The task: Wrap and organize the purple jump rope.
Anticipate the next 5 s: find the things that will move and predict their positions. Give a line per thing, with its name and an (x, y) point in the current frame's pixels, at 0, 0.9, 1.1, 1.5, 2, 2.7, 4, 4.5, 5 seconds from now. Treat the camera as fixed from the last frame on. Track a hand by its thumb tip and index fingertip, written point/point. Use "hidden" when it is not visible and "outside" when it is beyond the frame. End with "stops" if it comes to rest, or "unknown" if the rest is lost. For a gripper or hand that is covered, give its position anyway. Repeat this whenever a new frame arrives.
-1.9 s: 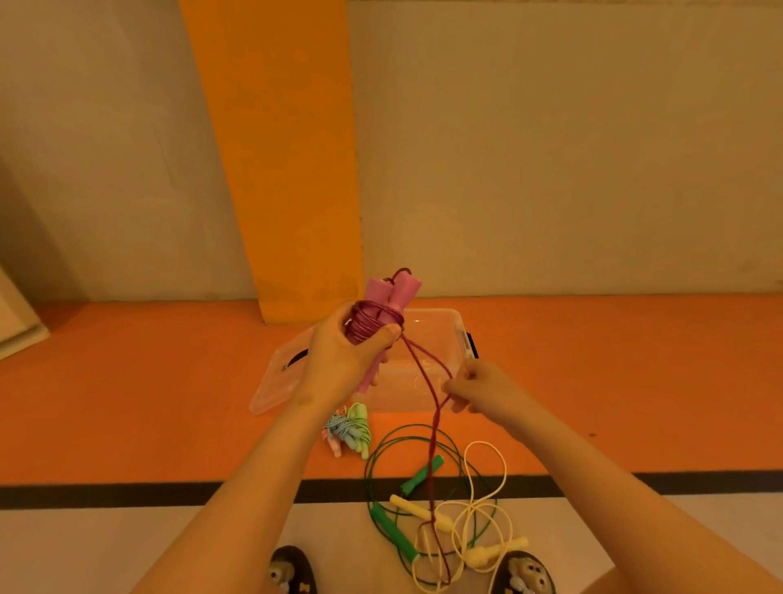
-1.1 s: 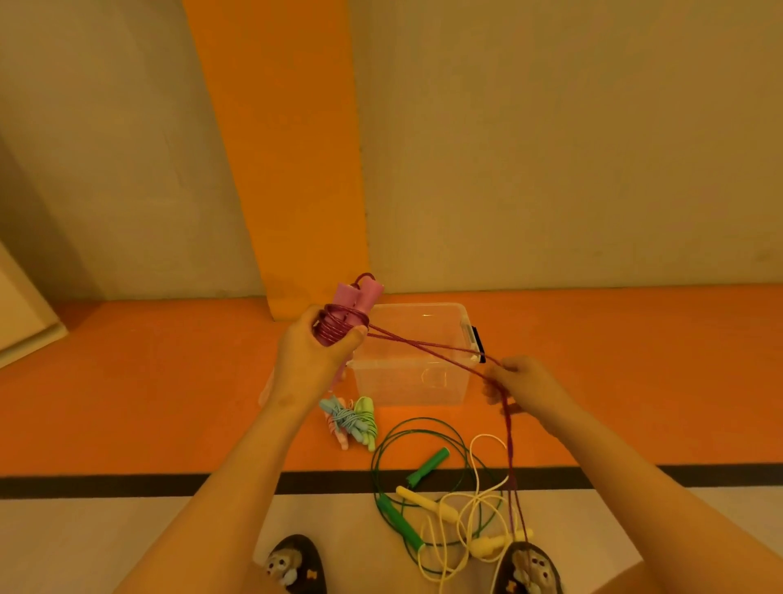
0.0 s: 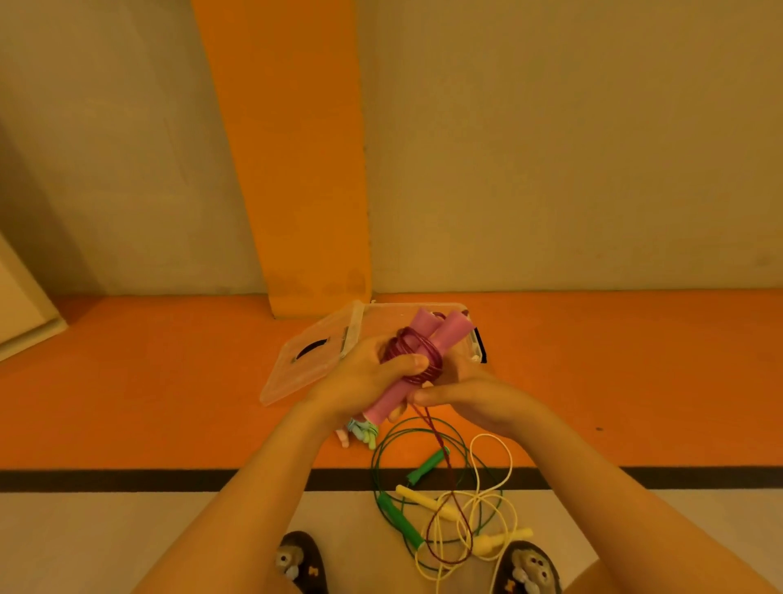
purple jump rope: (414, 355) (428, 340) (433, 340) (422, 346) (415, 341) (438, 333) (426, 337) (416, 327) (422, 325)
left hand: (433, 361)/(427, 360) (439, 352)/(420, 307) (438, 344)/(436, 302) (426, 350)/(437, 339) (429, 338)/(420, 339) (435, 334)/(438, 322) (443, 352)/(396, 326) (423, 343)/(430, 342) (426, 350)/(400, 325)
right hand: (408, 399)/(397, 360) (423, 335)/(430, 373) (433, 329)/(436, 366) (436, 330)/(430, 347) (434, 338)/(414, 364) (454, 317)/(464, 356) (424, 332)/(441, 375) (428, 332)/(419, 349) (419, 332)/(422, 360)

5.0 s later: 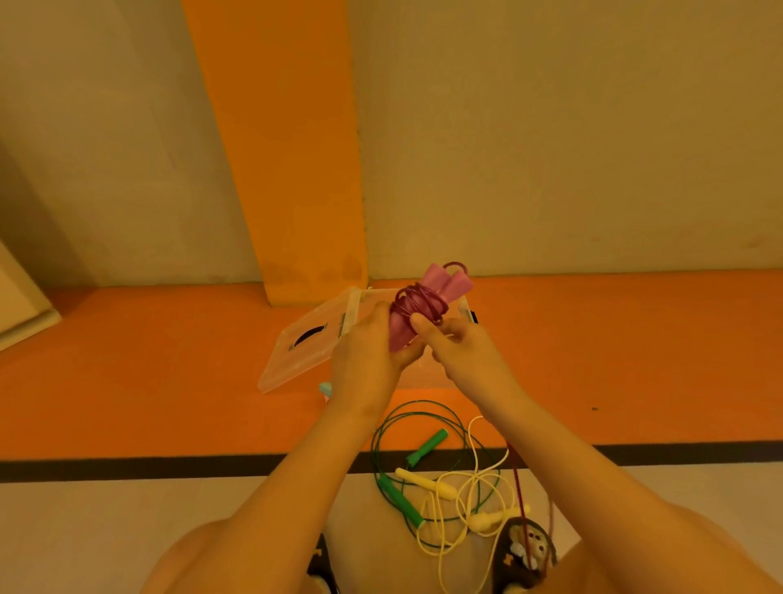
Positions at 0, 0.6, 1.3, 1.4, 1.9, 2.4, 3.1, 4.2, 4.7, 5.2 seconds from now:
purple jump rope: (420, 306) (432, 300) (434, 299) (435, 298) (442, 307) (426, 297) (445, 294) (450, 299) (455, 291) (445, 298)
left hand: (424, 330)/(398, 307) (420, 319)/(413, 305) (409, 307)/(428, 312) (411, 311)/(431, 317) (438, 342)/(427, 315) (422, 330)/(399, 310) (428, 331)/(420, 314) (433, 337)/(416, 325) (420, 315)/(422, 321) (428, 332)/(419, 319)
right hand: (417, 312)/(420, 341) (430, 313)/(425, 328) (434, 313)/(428, 321) (435, 312)/(430, 319) (434, 303)/(436, 340) (432, 304)/(422, 340) (435, 322)/(431, 327) (429, 306)/(424, 328) (437, 297)/(437, 312) (449, 299)/(445, 301)

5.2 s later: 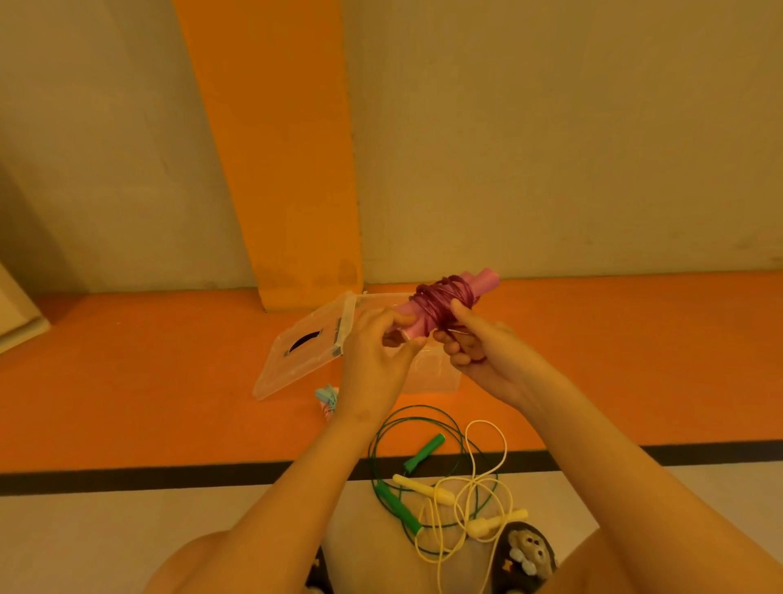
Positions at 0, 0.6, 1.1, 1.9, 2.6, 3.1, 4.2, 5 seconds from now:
purple jump rope: (443, 304) (418, 329) (393, 335) (419, 347) (423, 352) (419, 347) (417, 343) (428, 351)
left hand: (426, 338)/(417, 325) (435, 324)/(425, 314) (377, 303)/(398, 313) (412, 316)/(439, 328) (430, 322)/(445, 332) (421, 317)/(432, 329) (414, 317)/(417, 326) (417, 317)/(450, 331)
right hand: (447, 305)/(443, 306) (414, 347)/(423, 345) (439, 318)/(436, 329) (458, 286)/(447, 301) (445, 293)/(434, 310) (437, 299)/(423, 304) (445, 292)/(435, 302) (454, 296)/(443, 288)

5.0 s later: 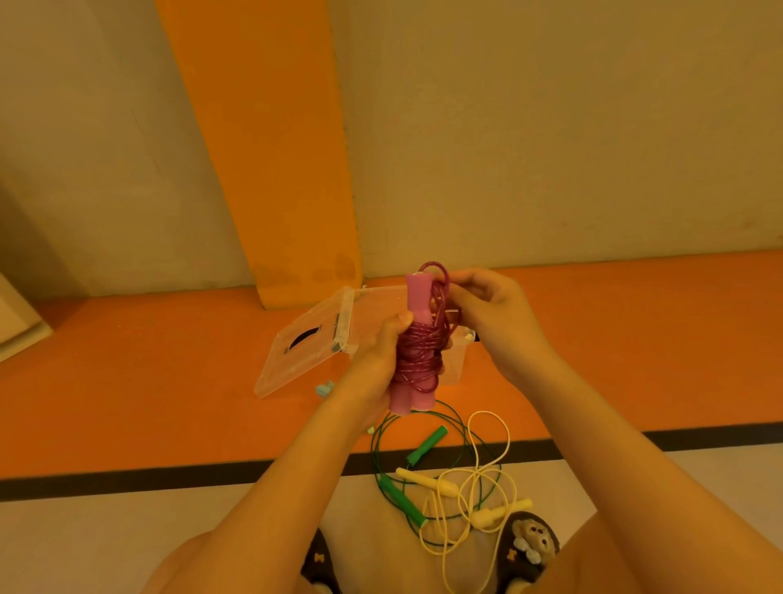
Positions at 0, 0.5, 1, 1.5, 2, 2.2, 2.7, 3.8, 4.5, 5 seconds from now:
purple jump rope: (420, 345) (418, 347) (425, 351) (423, 352) (417, 356) (417, 353) (401, 323) (381, 327) (394, 338) (394, 342)
left hand: (407, 312)/(442, 325) (413, 309)/(437, 325) (418, 325)/(430, 340) (420, 329)/(429, 336) (420, 333)/(418, 338) (426, 332)/(415, 332) (397, 295)/(396, 299) (377, 284)/(379, 302) (402, 294)/(398, 292) (391, 284)/(409, 291)
right hand: (446, 288)/(433, 281) (436, 290)/(424, 292) (439, 297)/(423, 315) (435, 314)/(420, 320) (442, 332)/(452, 343) (453, 330)/(448, 342) (423, 297)/(418, 301) (401, 294)/(394, 321) (408, 291)/(408, 274) (388, 307)/(394, 289)

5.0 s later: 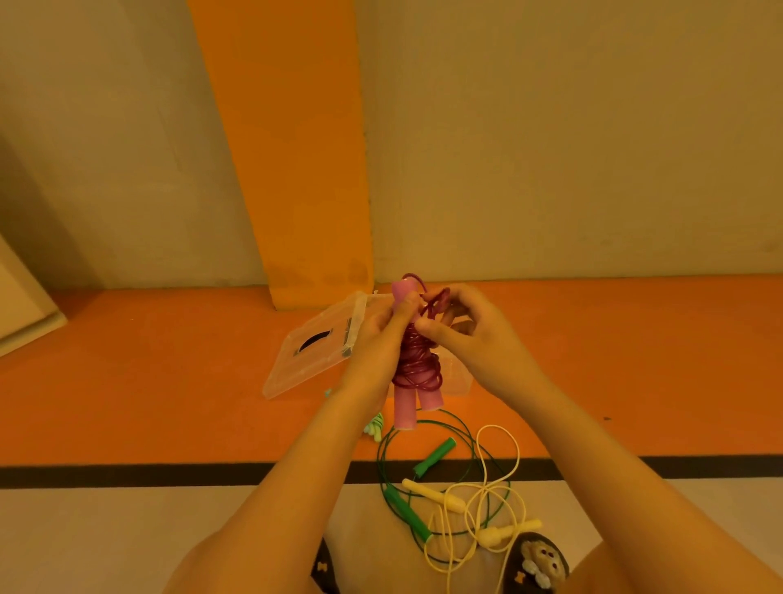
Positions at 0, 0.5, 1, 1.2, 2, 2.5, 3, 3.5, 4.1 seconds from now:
purple jump rope: (416, 354) (424, 356) (407, 360) (391, 361) (392, 298) (380, 291) (380, 338) (390, 353) (428, 408)
left hand: (415, 294)/(432, 303) (418, 294)/(426, 310) (415, 306)/(394, 331) (406, 300)/(391, 329) (392, 266)/(387, 273) (399, 332)/(377, 291) (401, 410)/(386, 390) (402, 422)/(390, 395) (399, 472)/(389, 454)
right hand: (412, 319)/(419, 300) (453, 289)/(431, 317) (413, 312)/(403, 323) (402, 322)/(391, 331) (405, 298)/(398, 289) (398, 317)/(392, 310) (397, 400)/(393, 400) (405, 413)/(404, 408) (424, 470)/(419, 459)

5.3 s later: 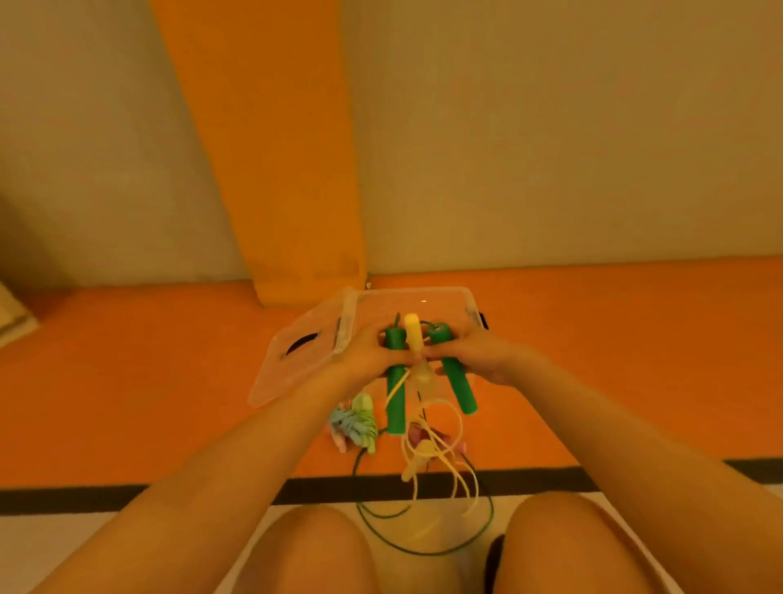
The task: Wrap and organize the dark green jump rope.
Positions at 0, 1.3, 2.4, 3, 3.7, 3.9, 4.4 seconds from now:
dark green jump rope: (425, 374) (462, 160) (421, 327) (389, 332) (368, 305) (333, 300) (383, 327)
yellow jump rope: (425, 423) (434, 498) stops
left hand: (422, 362)/(416, 333) (438, 94)/(421, 84) (452, 332)/(452, 309) (422, 337)/(410, 318) (398, 290)/(390, 290) (361, 286)/(352, 282) (412, 322)/(404, 309)
right hand: (420, 358)/(408, 342) (519, 66)/(521, 78) (440, 267)/(436, 282) (460, 320)/(458, 331) (424, 386)/(422, 389) (464, 308)/(456, 311) (422, 357)/(429, 299)

